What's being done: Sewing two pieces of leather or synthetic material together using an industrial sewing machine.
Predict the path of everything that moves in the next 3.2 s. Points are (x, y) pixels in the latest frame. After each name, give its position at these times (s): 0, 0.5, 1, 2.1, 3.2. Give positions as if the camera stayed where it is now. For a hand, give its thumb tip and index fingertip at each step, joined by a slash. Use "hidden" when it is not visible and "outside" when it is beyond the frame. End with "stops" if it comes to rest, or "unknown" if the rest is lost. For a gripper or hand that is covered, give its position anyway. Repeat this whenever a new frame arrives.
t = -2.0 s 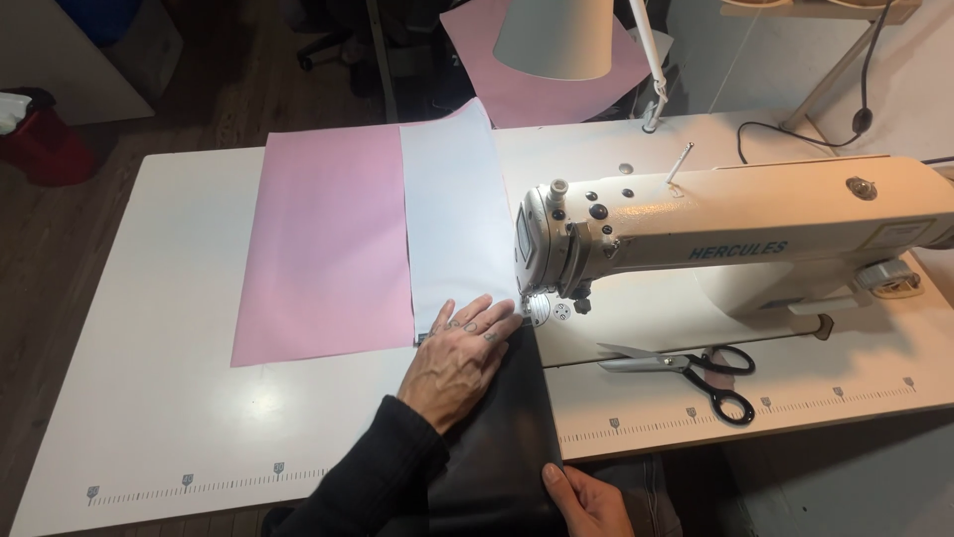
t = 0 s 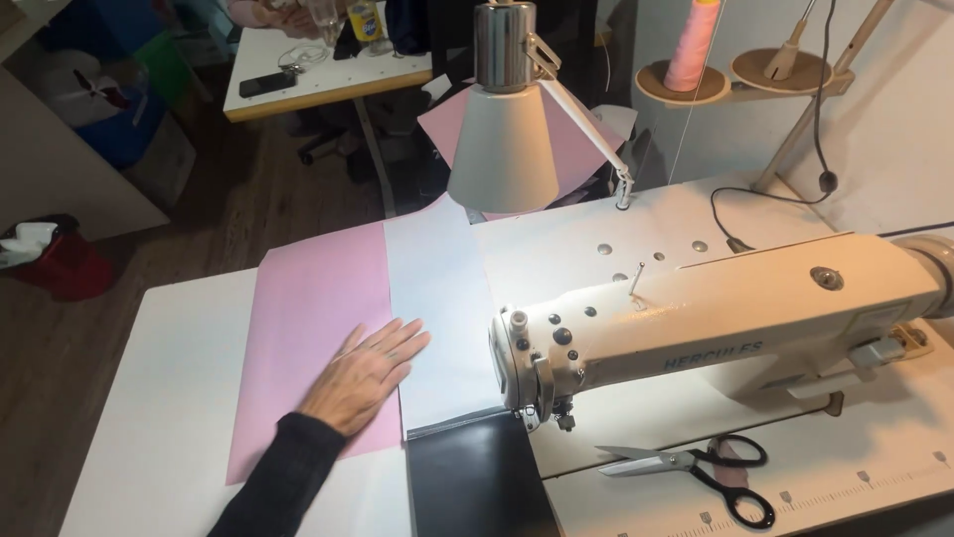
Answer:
pink, white and black leather piece: (417, 365) (389, 423) (432, 509) (402, 480) (476, 507)
left hand: (408, 361)/(427, 334) (398, 469)/(376, 398) (463, 535)/(459, 470) (403, 416)/(425, 390) (463, 472)/(474, 430)

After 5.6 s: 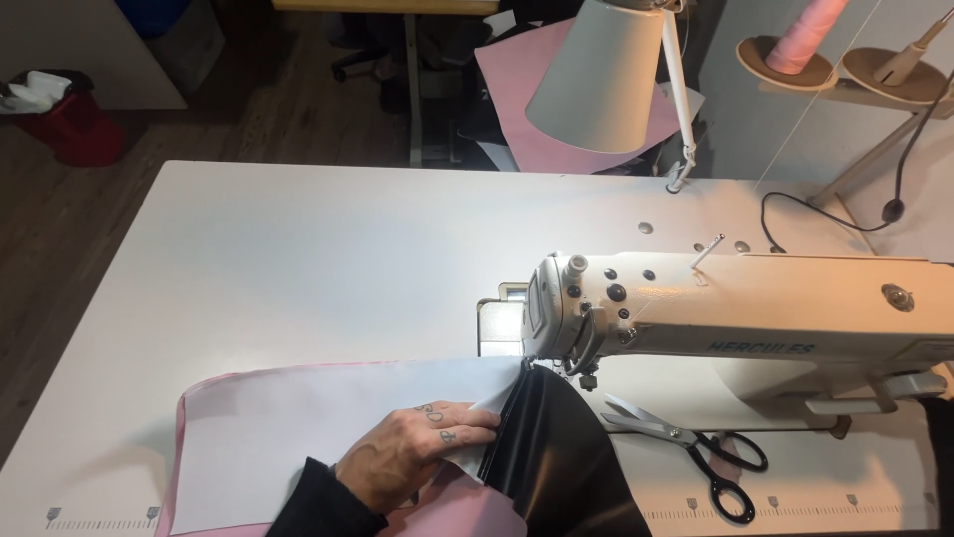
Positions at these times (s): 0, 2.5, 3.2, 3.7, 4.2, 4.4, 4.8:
pink, white and black leather piece: (402, 455) (444, 433) (425, 459) (394, 448) (403, 458) (413, 460) (406, 437)
left hand: (467, 450)/(494, 438) (467, 470)/(489, 461) (410, 433)/(434, 423) (416, 422)/(433, 399) (408, 417)/(428, 401) (415, 425)/(434, 406) (420, 506)/(448, 474)

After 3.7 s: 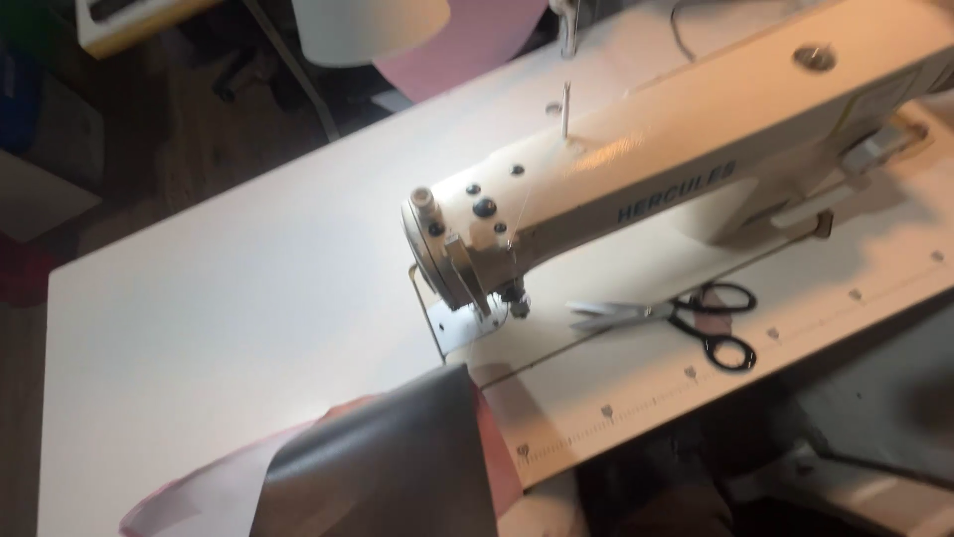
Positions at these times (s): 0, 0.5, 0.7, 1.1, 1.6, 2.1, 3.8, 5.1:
pink, white and black leather piece: (358, 470) (371, 475) (373, 477) (377, 448) (372, 447) (397, 443) (385, 447) (386, 469)
left hand: (370, 436)/(386, 402) (359, 434)/(379, 407) (368, 439)/(387, 410) (435, 497)/(449, 456) (358, 473)/(371, 440) (387, 478)/(397, 455) (444, 522)/(446, 494) (337, 396)/(355, 362)

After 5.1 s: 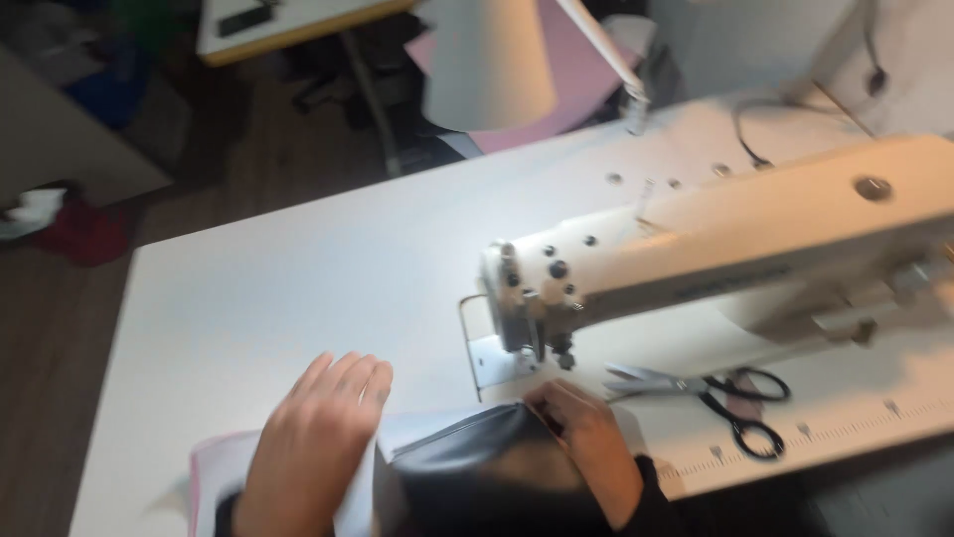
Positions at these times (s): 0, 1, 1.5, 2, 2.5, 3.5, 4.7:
pink, white and black leather piece: (417, 474) (384, 466) (367, 459) (377, 468) (388, 458) (396, 471) (393, 490)
left hand: (391, 396)/(411, 367) (493, 442)/(512, 426) (469, 455)/(471, 403) (495, 399)/(495, 389) (516, 403)/(506, 405) (476, 513)/(477, 520) (532, 477)/(506, 410)
right hand: (528, 410)/(539, 399) (529, 403)/(528, 407) (529, 405)/(529, 406) (518, 406)/(520, 403) (527, 407)/(528, 401) (523, 405)/(525, 407) (510, 433)/(513, 404)

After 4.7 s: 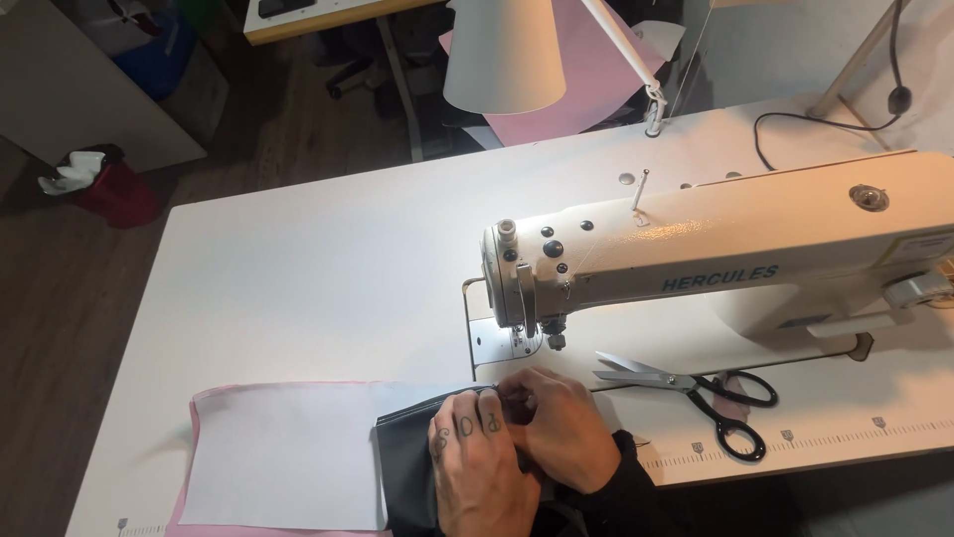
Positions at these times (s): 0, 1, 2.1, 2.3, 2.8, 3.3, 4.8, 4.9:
pink, white and black leather piece: (380, 459) (322, 429) (325, 419) stops
black-handled scissors: (684, 383) (684, 383) (684, 383) (717, 362) (774, 402) (566, 383) (582, 377) (591, 374)
left hand: (514, 457)/(492, 391) (463, 369)/(461, 373) (457, 367)/(451, 372) (458, 366)/(447, 372) (463, 368)/(451, 368) (466, 364)/(450, 366) (457, 366)/(445, 367) (455, 367)/(445, 365)
right hand: (495, 413)/(500, 386) (478, 370)/(480, 377) (770, 404)/(770, 366) (812, 410)/(814, 377) (879, 454)/(877, 403) (749, 424)/(749, 367) (754, 429)/(742, 353) (704, 444)/(696, 374)

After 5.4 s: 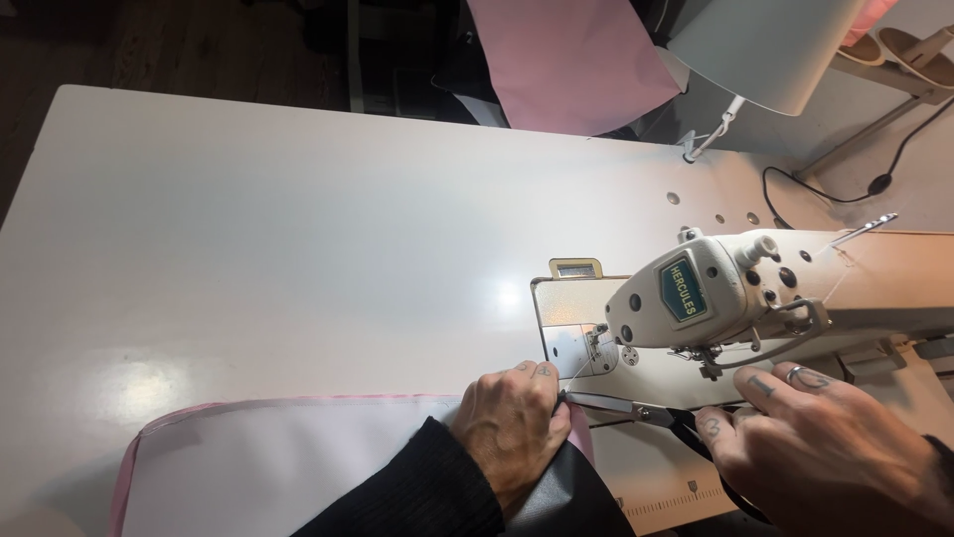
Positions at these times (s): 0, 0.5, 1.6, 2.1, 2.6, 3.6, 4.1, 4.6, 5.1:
pink, white and black leather piece: (355, 455) (371, 452) (399, 437) (397, 433) (404, 435) (413, 442) (466, 472) (487, 496) (499, 498)
black-handled scissors: (660, 416) (796, 471) (769, 410) stops
left hand: (566, 408)/(541, 394) (578, 404)/(558, 398) (571, 407)/(560, 399) (579, 403)/(574, 395) (578, 408)/(568, 402) (594, 421)/(564, 402) (592, 444)/(590, 430) (582, 474)/(583, 456) outside/(594, 448)
right hand: (740, 467)/(711, 428) (888, 491)/(891, 467) (573, 410)/(585, 405) (568, 403)/(563, 408) (583, 405)/(587, 409) (581, 422)/(596, 428) (596, 444)/(605, 435) (633, 455)/(620, 448) (621, 456)/(593, 449)

